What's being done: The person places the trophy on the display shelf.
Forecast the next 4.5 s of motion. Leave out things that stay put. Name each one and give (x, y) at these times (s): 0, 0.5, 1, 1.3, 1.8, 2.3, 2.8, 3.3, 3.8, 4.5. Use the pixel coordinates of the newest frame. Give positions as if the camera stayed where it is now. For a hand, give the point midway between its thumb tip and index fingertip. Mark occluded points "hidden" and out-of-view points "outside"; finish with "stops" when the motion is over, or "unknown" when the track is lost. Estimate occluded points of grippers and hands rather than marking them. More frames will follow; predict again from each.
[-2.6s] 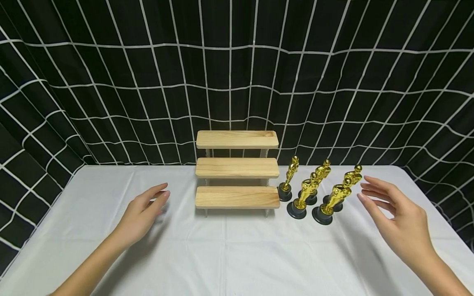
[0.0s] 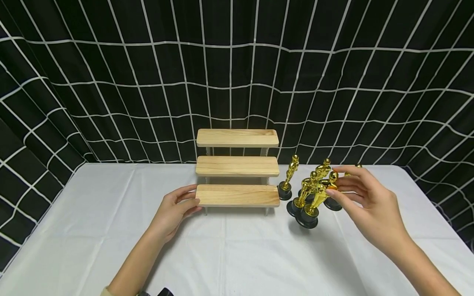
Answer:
gold statuette trophy with black base: (318, 200) (299, 184) (280, 164) (269, 153) (246, 131) (233, 112) (223, 110) stops
right hand: (333, 179) (316, 161) (295, 142) (284, 132) (261, 110) (248, 91) (236, 90) (235, 92) (247, 104) (268, 130)

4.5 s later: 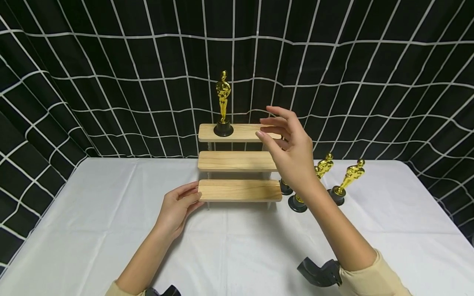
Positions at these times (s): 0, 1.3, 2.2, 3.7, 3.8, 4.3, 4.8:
gold statuette trophy with black base: (304, 190) (304, 190) (306, 188) (303, 178) (303, 175) (296, 159) (287, 137)
right hand: (271, 125) (322, 157) (316, 171) (318, 158) (317, 156) (312, 138) (302, 114)

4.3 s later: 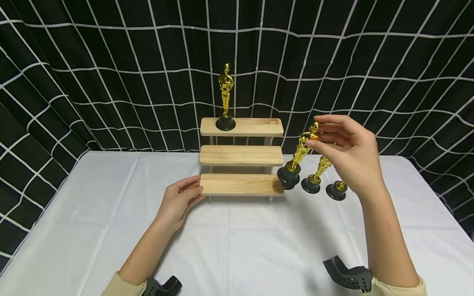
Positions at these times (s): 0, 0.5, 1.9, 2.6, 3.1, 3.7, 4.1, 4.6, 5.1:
gold statuette trophy with black base: (299, 155) (290, 132) (266, 99) (262, 100) stops
right hand: (315, 133) (306, 109) (278, 78) (273, 80) (281, 83) (291, 97) (297, 110) (302, 127) (303, 141)

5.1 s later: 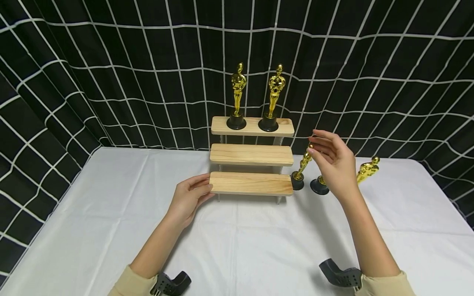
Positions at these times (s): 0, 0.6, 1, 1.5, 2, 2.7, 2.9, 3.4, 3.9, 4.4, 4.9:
gold statuette trophy with black base: (303, 166) (303, 166) (303, 166) (301, 168) (302, 169) (307, 163) (309, 161) (312, 156) (309, 152) (303, 145) (291, 137)
right hand: (314, 141) (312, 148) (313, 150) (311, 152) (311, 151) (318, 144) (321, 142) (324, 136) (323, 129) (316, 122) (304, 114)

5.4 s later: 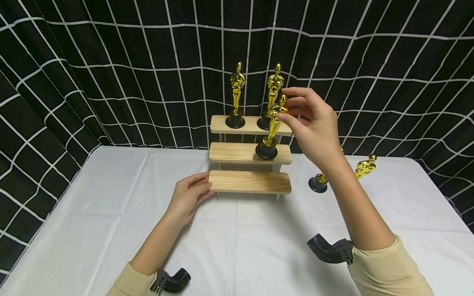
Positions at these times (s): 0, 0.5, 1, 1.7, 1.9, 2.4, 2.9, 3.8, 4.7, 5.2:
gold statuette trophy with black base: (273, 129) (257, 126) (242, 126) (231, 130) stops
right hand: (286, 108) (271, 106) (256, 106) (243, 110) (244, 110) (252, 116) (265, 122) (287, 136) (302, 144) (327, 140)

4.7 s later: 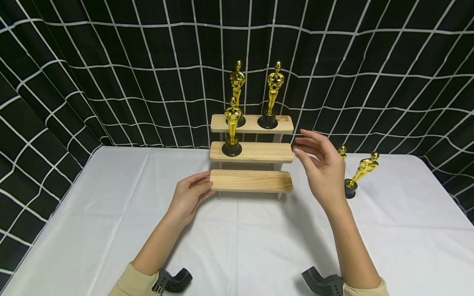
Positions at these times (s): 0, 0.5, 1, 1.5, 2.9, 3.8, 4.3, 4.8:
gold statuette trophy with black base: (341, 154) (341, 154) (341, 154) (341, 154) (327, 169) (324, 164) (319, 152) (307, 141)
right hand: (304, 142) (328, 138) (348, 138) (345, 143) (339, 150) (340, 143) (334, 131) (321, 118)

